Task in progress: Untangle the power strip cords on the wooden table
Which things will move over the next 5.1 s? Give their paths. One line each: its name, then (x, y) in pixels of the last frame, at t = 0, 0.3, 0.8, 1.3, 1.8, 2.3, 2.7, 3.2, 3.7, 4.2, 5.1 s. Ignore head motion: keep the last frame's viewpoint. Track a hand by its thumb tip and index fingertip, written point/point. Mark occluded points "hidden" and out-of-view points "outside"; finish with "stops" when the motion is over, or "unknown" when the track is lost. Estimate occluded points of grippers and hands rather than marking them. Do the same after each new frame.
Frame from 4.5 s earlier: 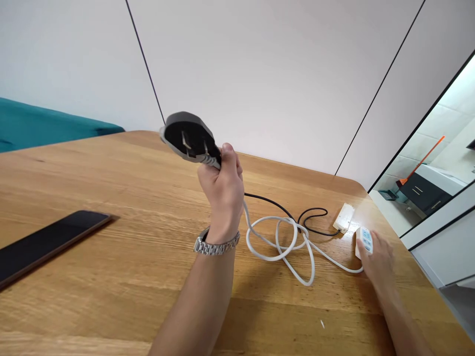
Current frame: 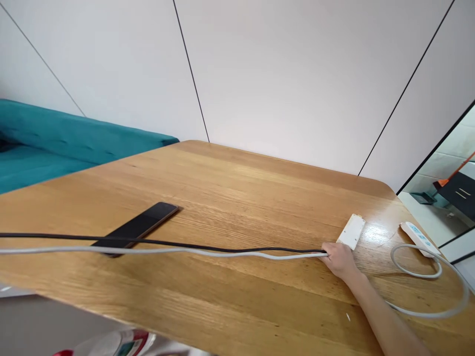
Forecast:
plain white power strip: (351, 232) (353, 231) (358, 223) (356, 222) (351, 227) (355, 224) (355, 225) (355, 226) (334, 227) (329, 221) (341, 235)
black and white cords with plugs: (215, 252) (216, 258) (286, 219) (277, 221) (285, 221) (287, 223) (289, 223) (304, 230) (301, 215) (304, 208) (322, 238)
right hand: (317, 250)/(326, 259) (315, 260)/(327, 261) (323, 217)/(331, 230) (326, 214)/(329, 228) (322, 215)/(312, 218) (325, 214)/(324, 219) (327, 213)/(326, 217) (326, 216)/(323, 222) (348, 208)/(349, 212) (408, 214)/(410, 224) (328, 219)/(336, 202)

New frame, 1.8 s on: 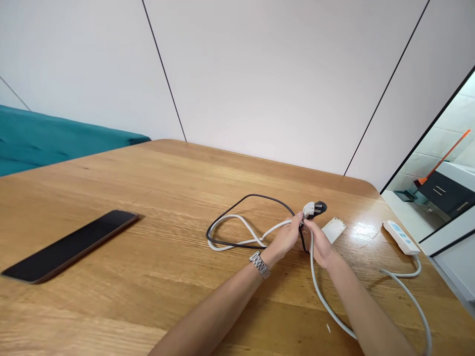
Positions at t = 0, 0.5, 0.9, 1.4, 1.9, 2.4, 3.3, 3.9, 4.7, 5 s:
plain white power strip: (333, 230) (337, 228) (338, 229) (337, 230) (316, 231) (311, 226) (321, 242) (330, 233) (327, 230) (322, 225)
black and white cords with plugs: (263, 227) (266, 229) (268, 229) (284, 236) (282, 220) (284, 213) (299, 247) (301, 244) (289, 236) (291, 240)
left hand: (304, 212)/(307, 224) (308, 210)/(315, 223) (310, 238)/(307, 243) (279, 240)/(290, 207) (263, 196)/(263, 198) (242, 191)/(243, 190) (316, 226)/(315, 224) (270, 224)/(260, 227) (252, 213)/(240, 218) (260, 214)/(257, 219)
right hand: (303, 219)/(294, 222) (307, 218)/(306, 223) (309, 216)/(308, 221) (307, 220)/(305, 227) (331, 211)/(332, 215) (391, 214)/(392, 225) (308, 224)/(318, 205) (332, 214)/(345, 214) (328, 228)/(337, 224) (341, 214)/(341, 216)

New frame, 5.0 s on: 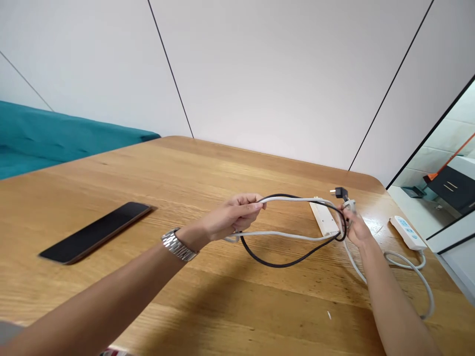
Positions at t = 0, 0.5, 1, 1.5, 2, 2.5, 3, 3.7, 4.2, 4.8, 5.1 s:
white power strip with blue sockets: (407, 233) (407, 233) (407, 233) (407, 233) (407, 233) (407, 233) (407, 233) (407, 233) (407, 232) (328, 222) (316, 223)
plain white power strip: (324, 218) (321, 216) (312, 213) (312, 213) (310, 213) (309, 215) (306, 206) (302, 215) stops
black and white cords with plugs: (293, 231) (297, 217) (291, 209) (286, 215) (284, 212) (295, 236) (307, 241) (290, 221) (271, 221) (256, 220) (248, 213)
left hand: (263, 206)/(261, 211) (247, 189)/(245, 192) (230, 179)/(230, 185) (226, 183)/(220, 196) (221, 183)/(218, 194) (253, 185)/(243, 197) (310, 266)/(312, 274) (284, 211)/(287, 220) unknown
right hand: (343, 207)/(344, 210) (378, 198)/(377, 212) (396, 207)/(385, 210) (393, 199)/(377, 198) (411, 208)/(386, 201) (397, 202)/(372, 199) (289, 240)/(302, 242) (309, 239)/(300, 227) (402, 237)/(412, 234) (328, 234)/(333, 227) (311, 240)/(317, 230)

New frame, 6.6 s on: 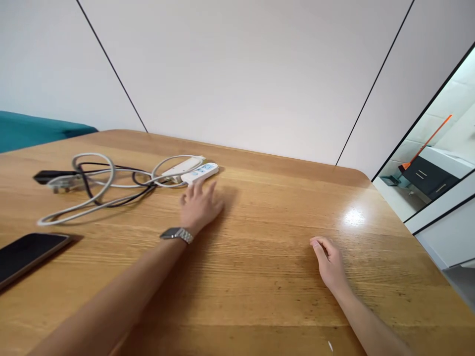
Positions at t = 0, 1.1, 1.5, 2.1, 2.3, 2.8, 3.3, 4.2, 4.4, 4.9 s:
left hand: (219, 200)/(211, 184) (254, 231)/(243, 245) stops
right hand: (314, 242)/(309, 246) (318, 236)/(330, 251) (316, 237)/(327, 252) (308, 245)/(322, 258) stops

